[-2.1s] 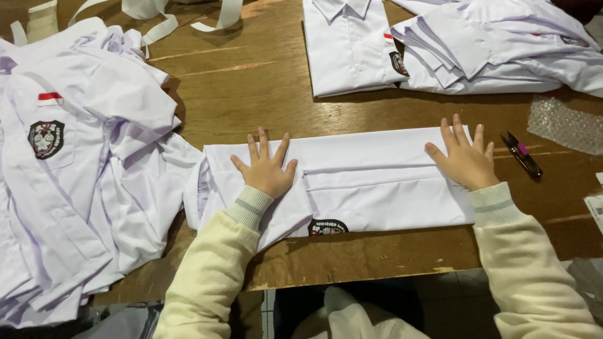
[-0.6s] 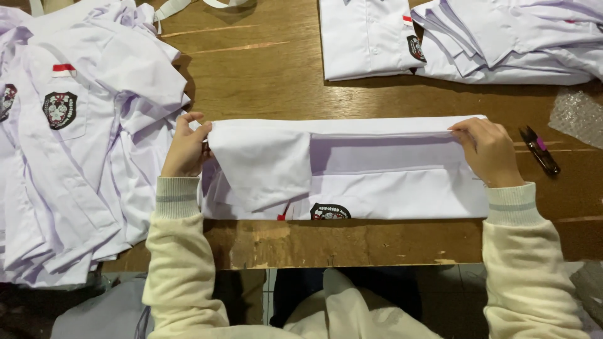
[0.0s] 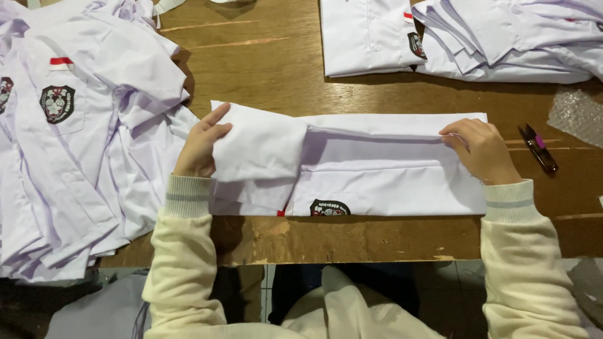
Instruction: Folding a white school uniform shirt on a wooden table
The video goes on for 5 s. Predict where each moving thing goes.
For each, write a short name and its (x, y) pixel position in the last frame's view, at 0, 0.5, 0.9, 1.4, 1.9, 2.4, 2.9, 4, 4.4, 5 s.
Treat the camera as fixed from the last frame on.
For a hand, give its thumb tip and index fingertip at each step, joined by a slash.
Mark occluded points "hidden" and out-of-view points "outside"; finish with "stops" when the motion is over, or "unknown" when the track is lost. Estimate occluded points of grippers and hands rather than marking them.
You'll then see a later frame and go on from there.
left hand: (230, 127)/(228, 106) (228, 134)/(227, 118) (227, 156)/(229, 139) (231, 171)/(225, 147) (226, 175)/(219, 154) (225, 181)/(217, 153) (264, 217)/(293, 192) (207, 122)/(207, 131) (229, 121)/(223, 126) (225, 120)/(215, 123)
right hand: (445, 139)/(444, 136) (470, 142)/(451, 137) (474, 145)/(455, 140) (467, 151)/(448, 150) (469, 152)/(449, 150) (469, 157)/(448, 153) (456, 165)/(446, 156) (484, 120)/(483, 104) (466, 119)/(461, 116) (472, 104)/(477, 105)

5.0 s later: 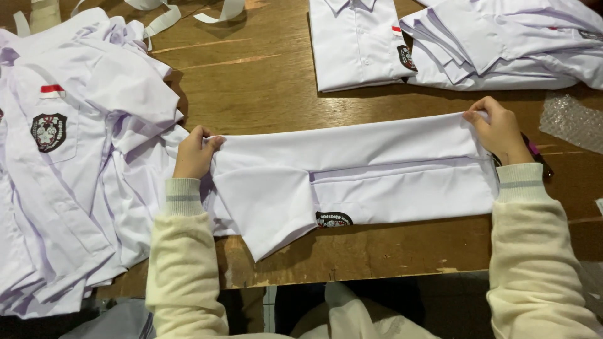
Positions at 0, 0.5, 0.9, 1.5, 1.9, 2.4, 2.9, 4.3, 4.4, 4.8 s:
left hand: (222, 138)/(212, 142) (236, 134)/(229, 126) (312, 178)/(304, 159) (309, 181)/(300, 170) (291, 156)/(289, 155) (279, 163)/(268, 140) (257, 147)/(240, 130) (188, 144)/(180, 130) (217, 145)/(206, 164) (280, 202)/(286, 181)
right hand: (466, 112)/(471, 113) (463, 127)/(469, 109) (454, 161)/(451, 153) (464, 159)/(458, 154) (460, 138)/(464, 121) (424, 145)/(440, 122) (429, 144)/(456, 118) (429, 146)/(455, 121) (429, 145)/(456, 120) (394, 169)/(397, 134)

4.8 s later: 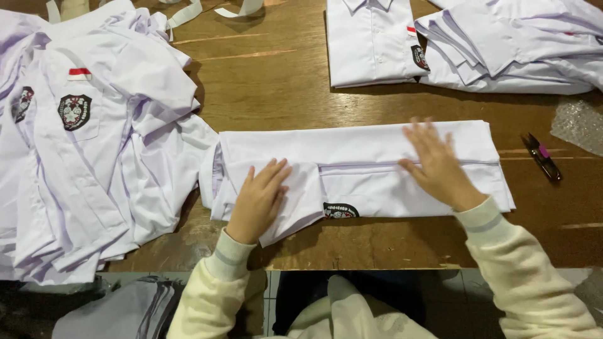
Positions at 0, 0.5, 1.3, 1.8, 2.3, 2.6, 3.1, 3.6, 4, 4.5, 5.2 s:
left hand: (286, 189)/(293, 169) (285, 171)/(285, 148) (284, 171)/(283, 147) (293, 179)/(282, 147) (292, 178)/(282, 147) (292, 178)/(283, 147) (292, 179)/(282, 148) (292, 179)/(283, 148) (277, 155)/(278, 135) (264, 153)/(254, 139) (231, 122)/(217, 134)
right hand: (399, 162)/(404, 129) (312, 261)/(289, 211) (305, 203)/(299, 194) (304, 212)/(292, 188) (310, 192)/(308, 188) (309, 199)/(310, 199) (306, 255)/(290, 207) (314, 311)/(285, 274) (350, 186)/(347, 145) (403, 153)/(409, 133) (439, 133)/(463, 112)

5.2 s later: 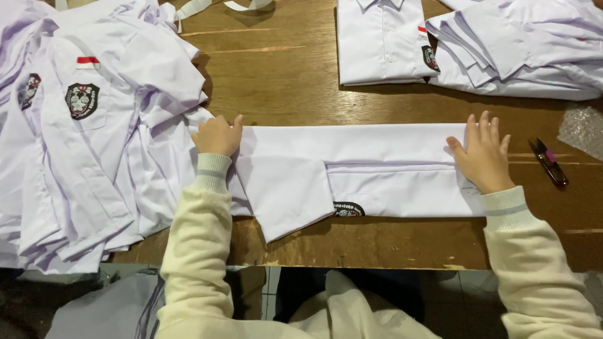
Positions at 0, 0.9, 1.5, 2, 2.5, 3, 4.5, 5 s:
left hand: (240, 117)/(225, 128) (226, 121)/(212, 109) (248, 222)/(269, 190) (247, 194)/(267, 184) (242, 213)/(258, 204) (280, 168)/(275, 163) (240, 254)/(245, 229) (261, 227)/(274, 211)
right hand: (449, 135)/(473, 115) (453, 134)/(475, 113) (338, 189)/(307, 188) (325, 177)/(311, 177) (332, 189)/(319, 195) (329, 188)/(315, 193) (329, 190)/(315, 195) (331, 186)/(318, 188)

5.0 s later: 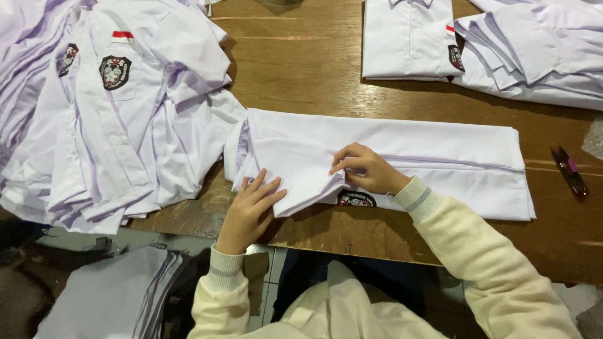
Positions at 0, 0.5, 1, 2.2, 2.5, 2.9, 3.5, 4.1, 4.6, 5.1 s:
left hand: (274, 207)/(288, 192) (268, 154)/(269, 155) (266, 121)/(269, 122) (275, 138)/(272, 120) (276, 139)/(272, 121) (289, 139)/(289, 122) (298, 147)/(284, 122) (268, 111)/(264, 103) (254, 104)/(246, 111) (245, 95)/(243, 106)
right hand: (345, 174)/(332, 174) (338, 150)/(337, 153) (330, 129)/(335, 137) (330, 136)/(326, 126) (328, 135)/(326, 124) (324, 128)/(324, 104) (310, 152)/(312, 127) stops

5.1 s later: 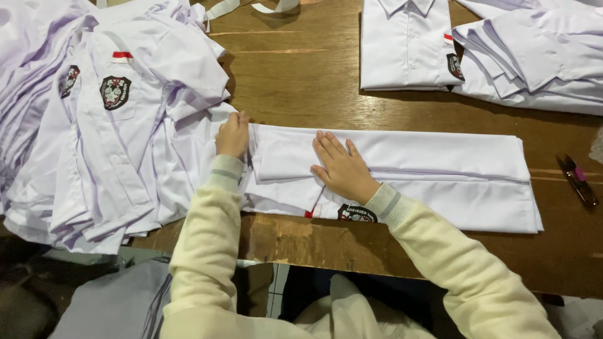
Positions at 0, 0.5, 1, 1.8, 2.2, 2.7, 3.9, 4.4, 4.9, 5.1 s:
left hand: (244, 110)/(243, 121) (233, 186)/(226, 200) (242, 190)/(238, 207) (244, 199)/(235, 210) (236, 201)/(233, 207) (231, 185)/(222, 183) (232, 137)/(224, 139) (275, 136)/(267, 123) (279, 140)/(268, 122) (268, 131)/(261, 112)
right hand: (312, 167)/(314, 142) (287, 131)/(290, 121) (241, 122)/(255, 124) (244, 142)/(246, 125) (262, 212)/(246, 186) (259, 214)/(241, 201) (266, 213)/(250, 201) (273, 173)/(272, 146) (274, 180)/(276, 146) (295, 144)/(302, 108)

